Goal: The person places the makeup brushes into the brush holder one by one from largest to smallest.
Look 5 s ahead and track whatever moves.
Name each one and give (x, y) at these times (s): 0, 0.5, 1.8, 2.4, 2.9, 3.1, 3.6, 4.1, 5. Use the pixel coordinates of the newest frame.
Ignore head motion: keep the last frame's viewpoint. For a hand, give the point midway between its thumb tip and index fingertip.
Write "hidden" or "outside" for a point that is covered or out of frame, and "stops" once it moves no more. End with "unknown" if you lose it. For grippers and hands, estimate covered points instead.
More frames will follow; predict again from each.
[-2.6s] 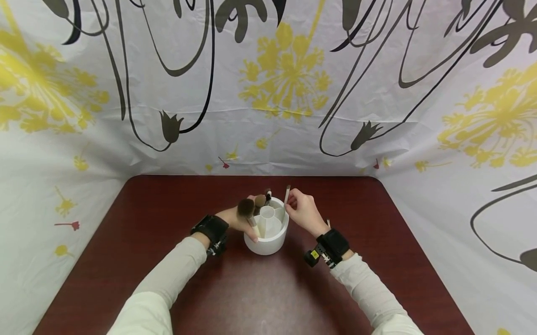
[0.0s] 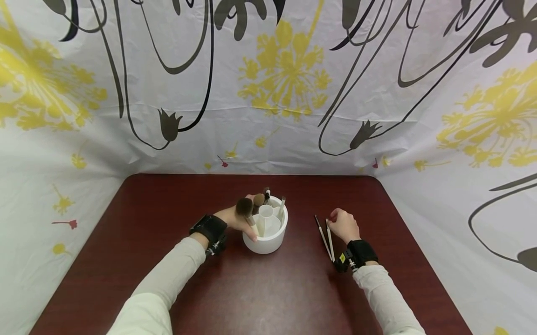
slim white makeup brush: (330, 239) (330, 239) (335, 233) (321, 220) (307, 212) (302, 209) (292, 199) (288, 204) (283, 210)
right hand: (334, 220) (334, 232) (336, 228) (321, 217) (310, 209) (306, 206) (299, 198) (293, 202) (289, 208)

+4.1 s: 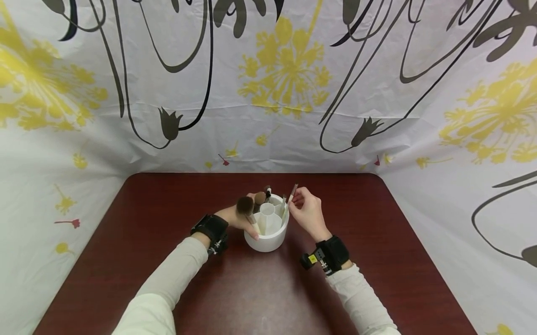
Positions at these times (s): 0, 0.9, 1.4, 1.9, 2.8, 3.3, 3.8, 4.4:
thin fine-tipped makeup brush: (325, 239) (325, 239) (325, 239) (325, 239) (325, 239) (321, 233) (322, 234) (318, 220)
right hand: (294, 200) (290, 207) (299, 205) (318, 209) (328, 224) (325, 231) (326, 231) (324, 215)

